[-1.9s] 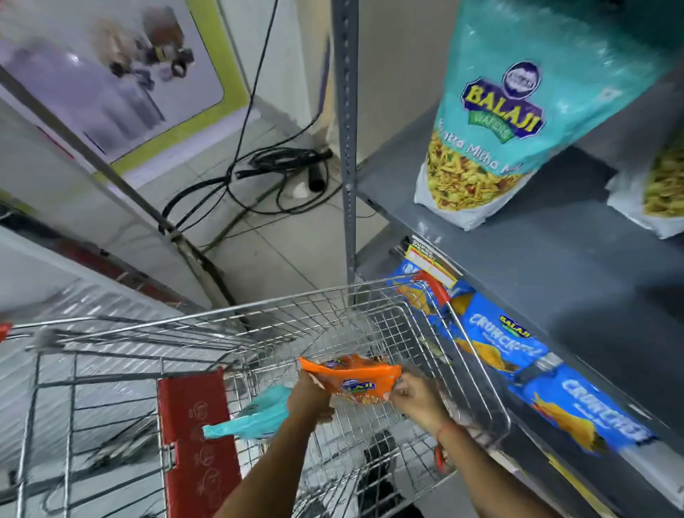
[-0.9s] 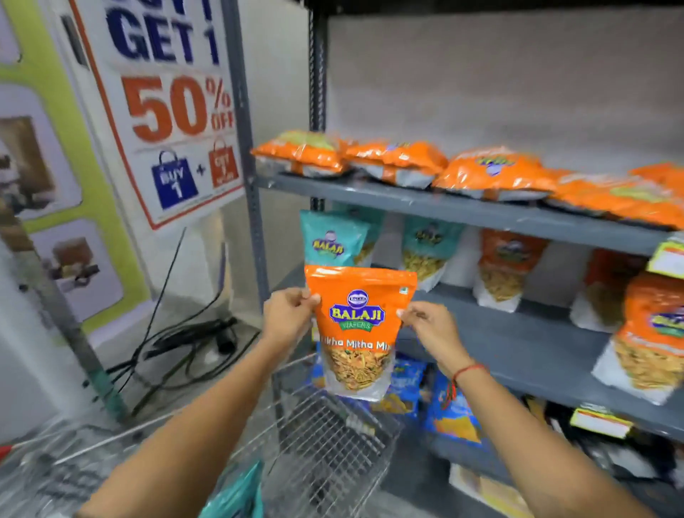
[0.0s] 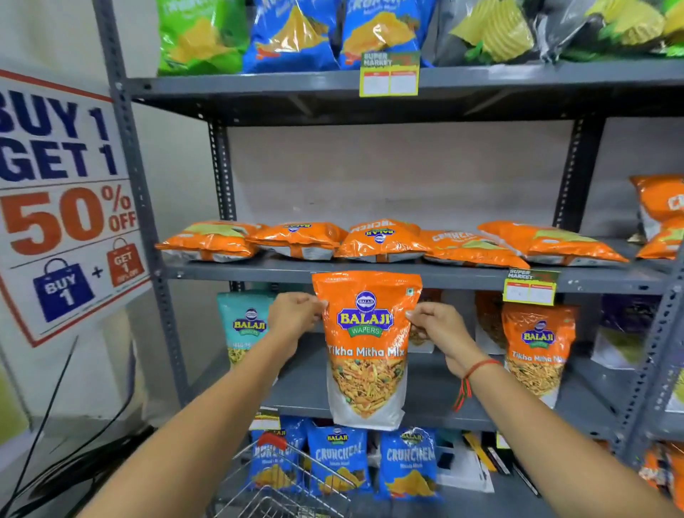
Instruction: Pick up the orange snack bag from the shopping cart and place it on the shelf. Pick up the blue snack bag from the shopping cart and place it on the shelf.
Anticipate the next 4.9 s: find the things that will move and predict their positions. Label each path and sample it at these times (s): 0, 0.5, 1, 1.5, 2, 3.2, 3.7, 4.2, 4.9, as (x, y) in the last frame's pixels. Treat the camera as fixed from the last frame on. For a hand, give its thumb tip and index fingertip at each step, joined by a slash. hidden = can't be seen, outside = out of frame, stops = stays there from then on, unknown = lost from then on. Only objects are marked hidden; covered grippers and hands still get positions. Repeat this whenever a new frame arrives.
orange Balaji Tikha Mitha Mix bag: (366, 348) (421, 356) (431, 350) stops
teal Balaji Khatta Mitha Mix bag: outside outside outside outside outside outside (273, 352) (328, 313) (337, 335)
left hand: (326, 300)/(326, 306) (395, 324)/(397, 331) (408, 322)/(409, 327) (323, 335)/(316, 329) outside outside (229, 325)/(229, 334) (281, 273)/(282, 278) (309, 316)/(309, 317)
right hand: (407, 313)/(406, 326) (453, 331)/(450, 335) (459, 326)/(458, 328) (383, 308)/(391, 300) outside outside (317, 323)/(319, 331) (370, 275)/(364, 279) (365, 317)/(365, 323)

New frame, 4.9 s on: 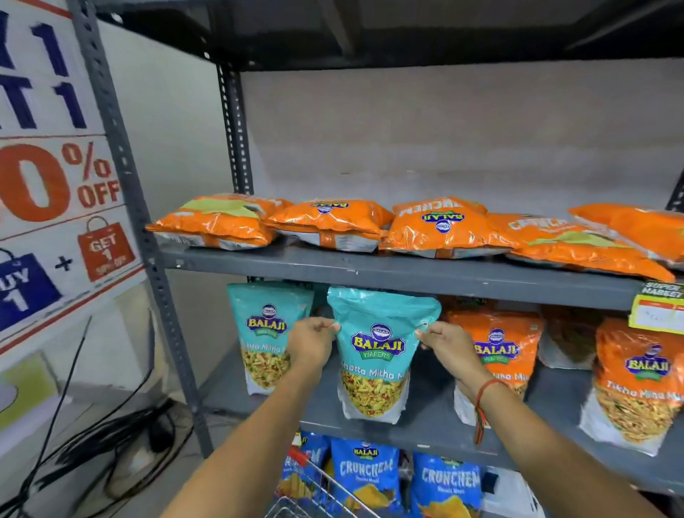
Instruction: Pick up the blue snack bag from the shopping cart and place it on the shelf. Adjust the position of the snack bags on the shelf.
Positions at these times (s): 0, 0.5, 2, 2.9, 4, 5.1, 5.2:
orange Balaji Tikha Mitha Mix bag: (638, 385) (638, 385) (638, 385) (638, 385) (642, 382) (674, 392) (674, 392)
left hand: (341, 324)/(342, 326) (346, 326)/(347, 327) (398, 412)/(387, 403) (476, 412)/(454, 394) (617, 437)/(579, 405) (473, 437)/(440, 407) (419, 430)/(386, 404)
right hand: (417, 332)/(418, 341) (410, 334)/(408, 342) (443, 414)/(459, 394) (497, 419)/(502, 394) (651, 443)/(666, 422) (562, 430)/(584, 420) (507, 426)/(522, 410)

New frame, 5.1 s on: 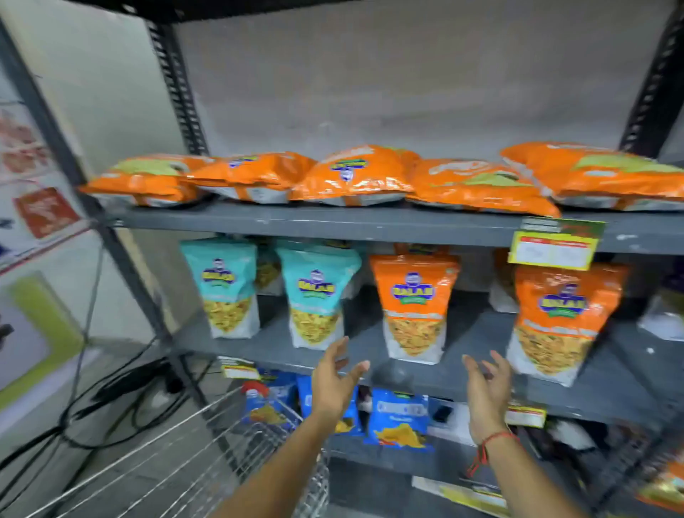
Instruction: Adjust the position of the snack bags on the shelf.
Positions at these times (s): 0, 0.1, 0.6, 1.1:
left hand: (369, 364)/(349, 341) (319, 358)/(299, 338) (216, 338)/(200, 332) (224, 331)/(215, 318)
right hand: (461, 360)/(484, 351) (407, 356)/(425, 343) (249, 348)/(263, 328) (236, 333)/(247, 318)

